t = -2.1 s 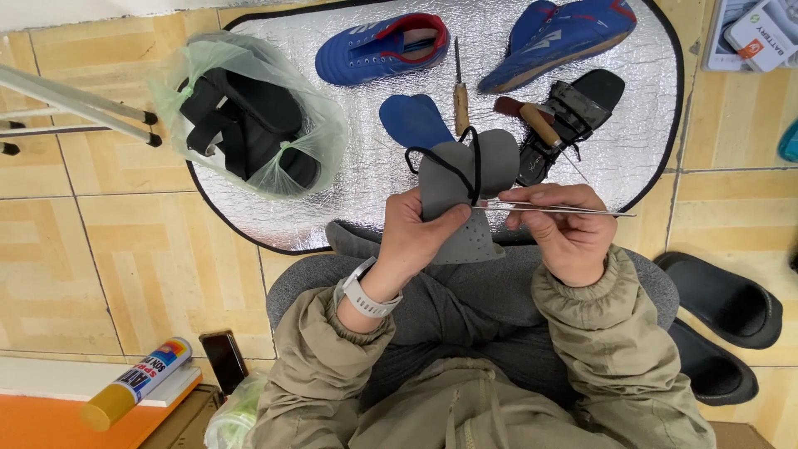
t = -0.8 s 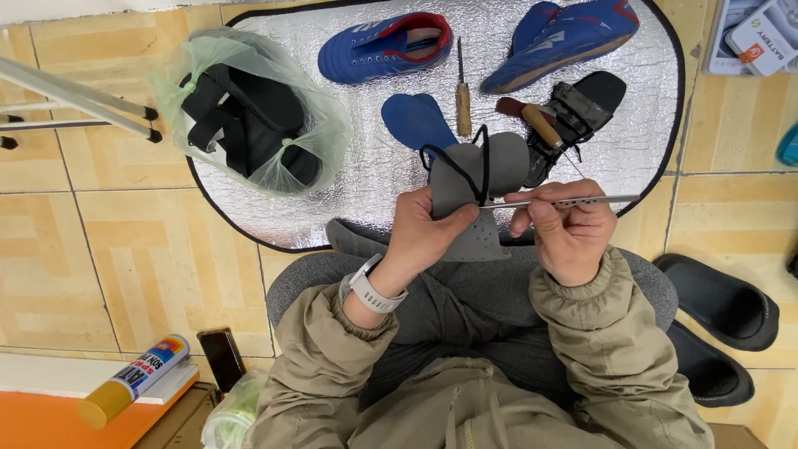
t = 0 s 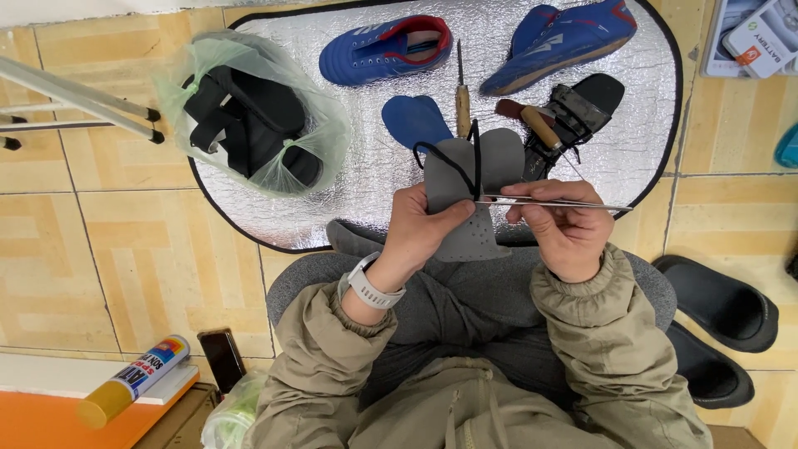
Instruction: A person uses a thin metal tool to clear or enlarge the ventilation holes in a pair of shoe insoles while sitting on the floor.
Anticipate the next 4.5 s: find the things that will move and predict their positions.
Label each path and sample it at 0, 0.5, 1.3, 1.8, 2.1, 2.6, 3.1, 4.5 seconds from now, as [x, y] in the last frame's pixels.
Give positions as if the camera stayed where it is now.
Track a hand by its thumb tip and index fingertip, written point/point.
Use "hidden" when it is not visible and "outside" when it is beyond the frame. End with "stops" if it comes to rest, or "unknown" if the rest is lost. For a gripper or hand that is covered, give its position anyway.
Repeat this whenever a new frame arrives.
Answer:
metal tweezers: [556, 203] [561, 198] [565, 199] [554, 203] [601, 183] [606, 148] [590, 158] [694, 146]
grey insole woven with black lace: [500, 168] [507, 171] [509, 173] [505, 170] [510, 172] [501, 178] [499, 168] [492, 219]
black shoelace: [473, 182] [479, 185] [482, 187] [477, 186] [491, 191] [471, 196] [467, 190] [581, 162]
left hand: [468, 202]/[463, 199] [472, 207]/[469, 202] [476, 207]/[469, 206] [470, 206]/[464, 202] [480, 207]/[476, 204] [456, 198]/[460, 184] [452, 196]/[455, 180] [466, 217]/[455, 217]
right hand: [531, 210]/[540, 200] [537, 203]/[547, 199] [544, 202]/[554, 197] [528, 208]/[539, 201] [592, 183]/[597, 179] [592, 144]/[579, 138] [581, 169]/[555, 160] [693, 123]/[689, 115]

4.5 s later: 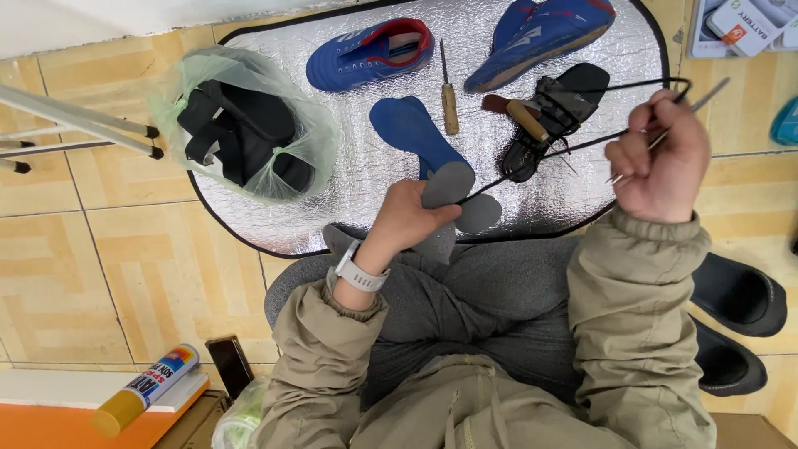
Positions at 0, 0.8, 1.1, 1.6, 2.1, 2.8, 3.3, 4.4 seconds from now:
metal tweezers: [670, 130] [613, 165] [592, 192] [549, 189] [514, 158] [697, 232] [587, 220] [509, 195]
grey perforated insole: [441, 208] [419, 186] [436, 202] [437, 220] [439, 218] [409, 206] [421, 210] [428, 216]
grey insole woven with black lace: [478, 213] [454, 167] [434, 153] [469, 173] [455, 173] [403, 137] [451, 163] [460, 166]
black shoelace: [561, 152] [463, 151] [459, 174] [459, 177] [473, 196] [551, 210] [484, 181] [454, 198]
left hand: [452, 212]/[442, 213] [438, 196]/[443, 160] [456, 223]/[456, 212] [447, 208]/[444, 230] [433, 212]/[442, 232] [426, 212]/[423, 202] [426, 218]/[416, 215] [449, 216]/[439, 225]
right hand: [667, 106]/[662, 99] [625, 150]/[582, 143] [597, 196]/[563, 196] [538, 195]/[512, 172] [520, 153]/[489, 156] [707, 241]/[694, 256] [583, 225]/[549, 208] [529, 184]/[495, 189]

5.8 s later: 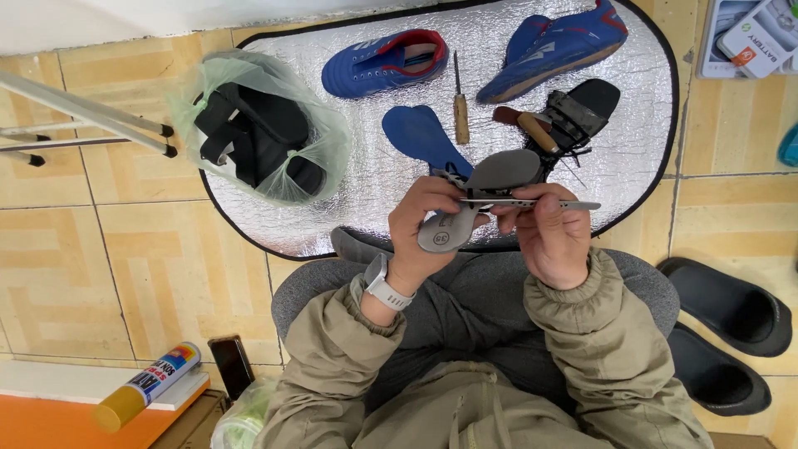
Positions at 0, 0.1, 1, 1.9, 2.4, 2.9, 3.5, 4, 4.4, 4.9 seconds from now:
metal tweezers: [530, 203] [531, 202] [537, 200] [537, 218] [547, 213] [548, 216] [541, 220] [540, 223] [575, 216] [506, 200]
grey perforated insole: [456, 221] [458, 220] [456, 224] [457, 230] [463, 231] [459, 235] [443, 234] [445, 234] [456, 233] [431, 256]
grey insole woven with black lace: [491, 175] [492, 176] [496, 172] [494, 184] [490, 168] [491, 168] [492, 174] [485, 182] [489, 186] [482, 217]
black shoelace: [469, 191] [469, 190] [474, 187] [473, 197] [477, 198] [478, 205] [470, 211] [468, 213] [470, 216] [456, 244]
left hand: [481, 212]/[461, 210] [474, 210]/[467, 208] [473, 211]/[475, 201] [464, 216]/[473, 215] [477, 224]/[481, 219] [475, 244]/[473, 231] [466, 244]/[465, 235] [465, 240]/[467, 237] [465, 236]/[466, 235] [445, 217]/[446, 205]
right hand: [553, 198]/[518, 196] [552, 196]/[519, 196] [564, 198]/[530, 193] [550, 217]/[520, 214] [566, 208]/[537, 208] [564, 207]/[536, 210] [557, 216]/[528, 216] [550, 218]/[522, 221] [595, 210]/[560, 214] [472, 231]/[474, 176]

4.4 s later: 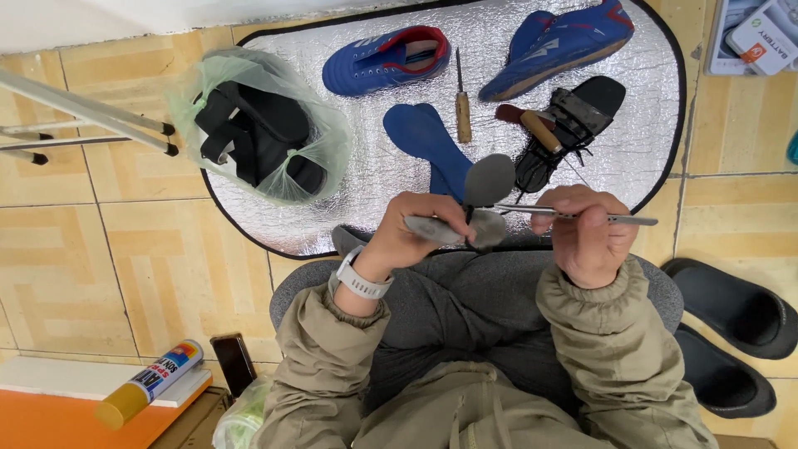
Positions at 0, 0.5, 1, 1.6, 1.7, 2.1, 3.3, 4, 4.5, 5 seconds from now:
metal tweezers: [576, 213] [507, 197] [527, 201] [603, 144] [617, 155] [559, 231] [527, 193] [526, 182] [542, 192] [544, 214]
grey perforated insole: [455, 231] [431, 254] [462, 202] [460, 207] [461, 208] [451, 185] [468, 180] [480, 190] [477, 188] [482, 197]
grey insole woven with black lace: [489, 183] [483, 214] [505, 223] [507, 200] [510, 200] [484, 202] [457, 234] [474, 249] [468, 244] [459, 259]
black shoelace: [470, 213] [456, 241] [476, 213] [483, 195] [487, 193] [451, 194] [460, 203] [473, 214] [470, 209] [468, 218]
left hand: [465, 233]/[466, 232] [445, 214]/[446, 203] [465, 193]/[479, 171] [455, 193]/[461, 174] [454, 194]/[463, 170] [437, 186]/[444, 156] [452, 196]/[458, 167] [463, 206]/[476, 187] [458, 204]/[469, 185] [461, 212]/[468, 189]
right hand: [596, 208]/[561, 212] [472, 229]/[474, 173] [504, 196]/[490, 184] [611, 117]/[575, 111] [634, 131]/[585, 121] [570, 256]/[539, 220] [541, 189]/[509, 186] [547, 168]/[521, 179] [554, 185]/[530, 187] [551, 224]/[526, 216]

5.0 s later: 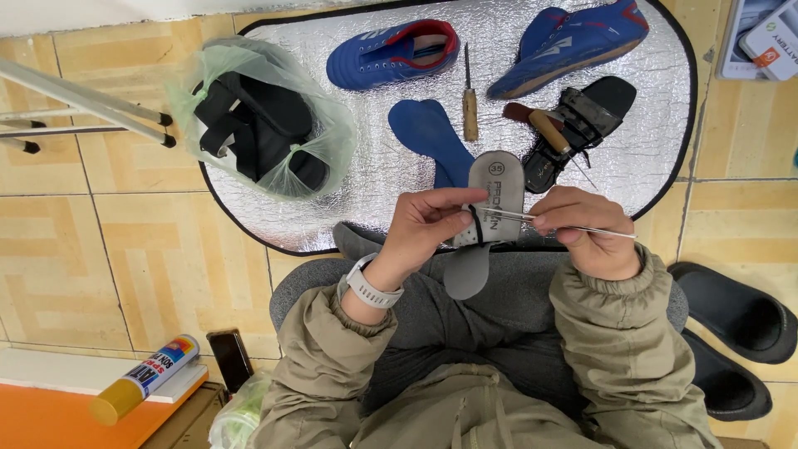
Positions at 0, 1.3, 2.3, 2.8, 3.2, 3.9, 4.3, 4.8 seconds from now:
metal tweezers: [556, 223] [575, 193] [537, 195] [548, 188] [546, 191] [541, 208] [556, 193] [548, 194]
grey perforated insole: [491, 203] [483, 187] [493, 192] [487, 186] [476, 177] [484, 174] [482, 178] [492, 188]
grey insole woven with black lace: [466, 266] [476, 236] [485, 244] [490, 242] [502, 230] [463, 263] [455, 246] [447, 228]
black shoelace: [476, 224] [475, 211] [478, 217] [491, 208] [486, 206] [473, 222] [469, 210] [474, 214]
left hand: [469, 218]/[477, 194] [466, 204]/[480, 185] [470, 209]/[491, 196] [476, 208]/[493, 181] [480, 204]/[483, 177] [462, 207]/[476, 201] [462, 197]/[467, 182] [470, 205]/[479, 183]
right hand: [564, 233]/[537, 224] [603, 187]/[569, 190] [555, 181]/[533, 190] [568, 174]/[547, 184] [565, 178]/[545, 186] [562, 199]/[538, 205] [577, 185]/[551, 191] [566, 184]/[535, 186]

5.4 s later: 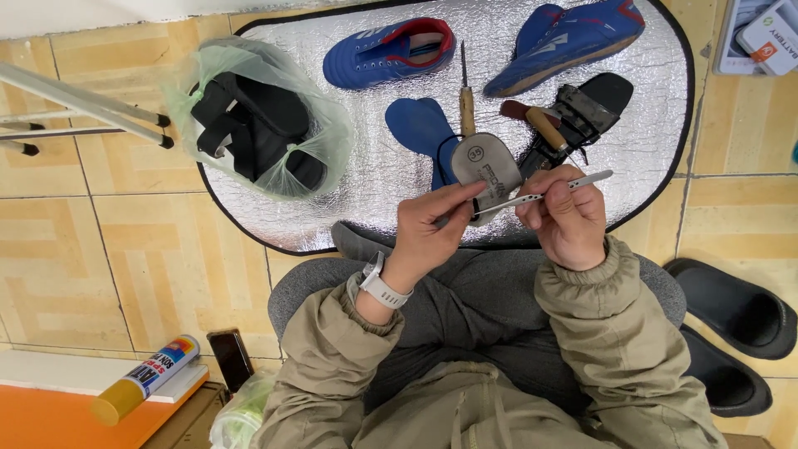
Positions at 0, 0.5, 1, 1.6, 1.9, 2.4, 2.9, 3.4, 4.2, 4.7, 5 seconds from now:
grey insole woven with black lace: [433, 207] [424, 192] [424, 194] [419, 190] [418, 193] [415, 185] [407, 193] [406, 192] [407, 185] stops

